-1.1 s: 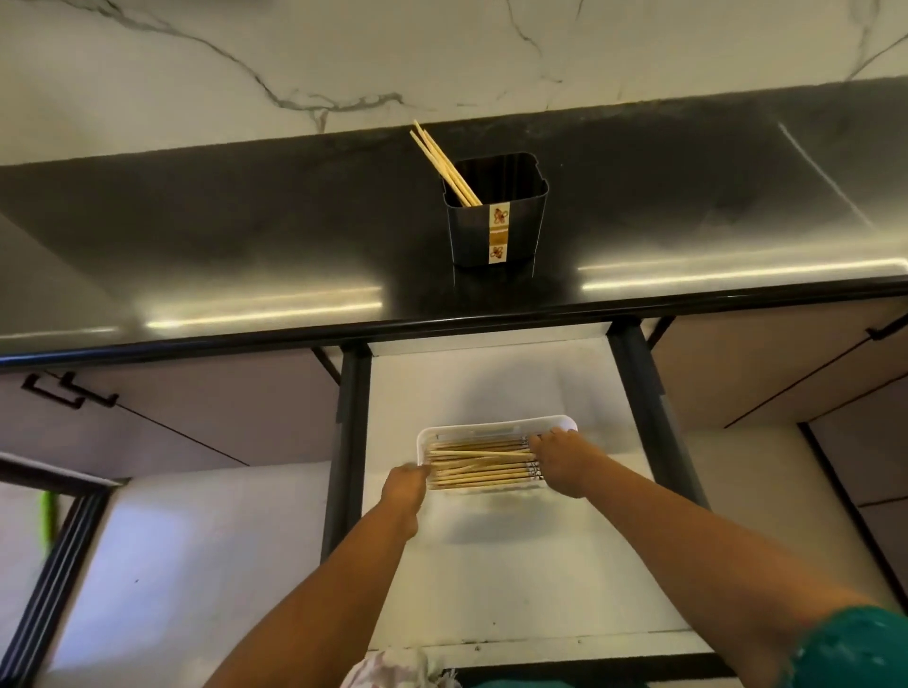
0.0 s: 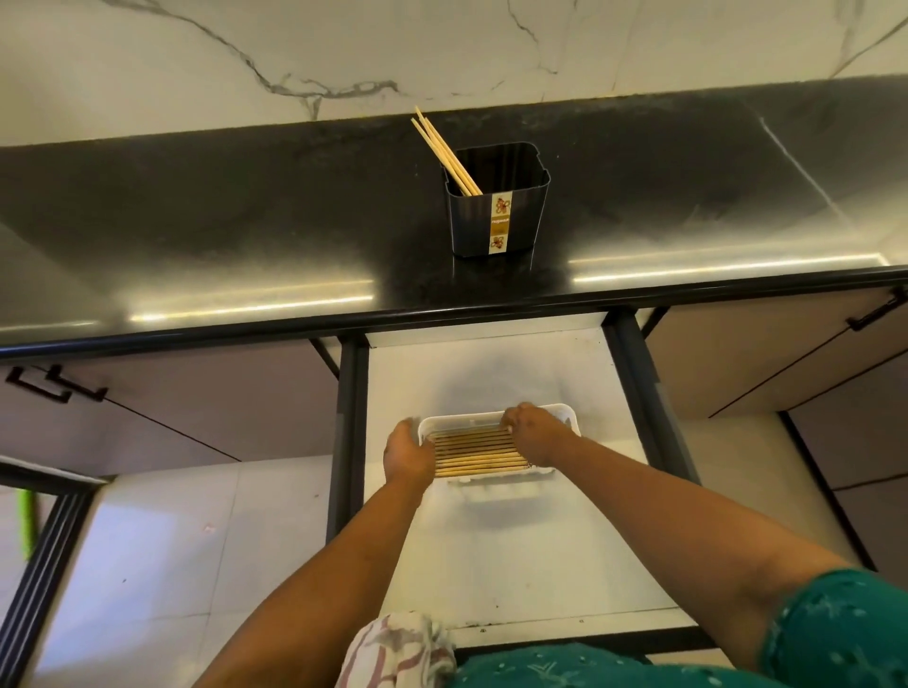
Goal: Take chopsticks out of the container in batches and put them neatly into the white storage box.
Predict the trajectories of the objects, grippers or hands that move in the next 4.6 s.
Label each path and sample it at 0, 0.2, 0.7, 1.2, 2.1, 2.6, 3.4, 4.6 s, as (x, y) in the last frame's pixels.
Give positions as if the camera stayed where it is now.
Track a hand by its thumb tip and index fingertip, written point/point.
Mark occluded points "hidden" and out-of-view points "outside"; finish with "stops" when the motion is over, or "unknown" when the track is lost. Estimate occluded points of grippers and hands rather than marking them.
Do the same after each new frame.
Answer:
bunch of wooden chopsticks with blue patterned ends: (458, 172) (458, 172) (458, 172) (450, 160) (495, 121) (550, 350) (504, 353) (486, 435)
left hand: (435, 436)/(416, 420) (451, 388)/(434, 366) (459, 190)/(445, 128) (423, 171)/(402, 145) (480, 120)/(479, 112) (521, 306)/(542, 300) (515, 338)/(522, 320) (423, 417)/(417, 419)
right hand: (517, 433)/(506, 419) (501, 380)/(493, 373) (483, 153)/(465, 147) (460, 188)/(468, 185) (483, 161)/(475, 156) (524, 357)/(533, 361) (654, 343)/(594, 339) (532, 436)/(528, 416)

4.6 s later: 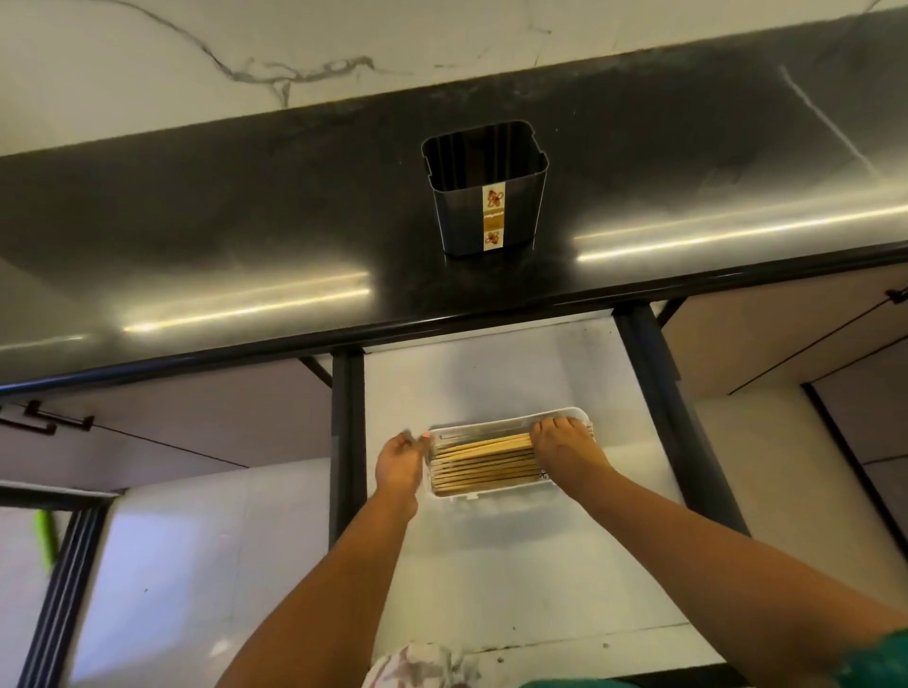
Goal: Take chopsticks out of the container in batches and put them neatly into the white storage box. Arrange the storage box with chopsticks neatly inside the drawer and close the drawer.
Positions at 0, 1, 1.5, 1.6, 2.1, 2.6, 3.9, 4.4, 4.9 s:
kitchen drawer with white interior: (511, 496) (511, 496) (511, 496) (511, 496) (511, 496) (511, 496) (527, 555) (511, 412) (495, 348)
left hand: (424, 435)/(419, 437) (490, 484)/(470, 454) (431, 450)/(428, 457) (428, 447)/(434, 462) (431, 462)/(429, 465) (440, 488)/(413, 477) outside/(413, 665) (444, 474)/(389, 443) (399, 356)/(421, 347)
right hand: (544, 447)/(539, 424) (523, 469)/(527, 447) (595, 422)/(571, 441) (597, 420)/(575, 441) (585, 436)/(584, 437) (604, 458)/(615, 437) outside/(622, 611) (584, 458)/(620, 407) (593, 342)/(561, 320)

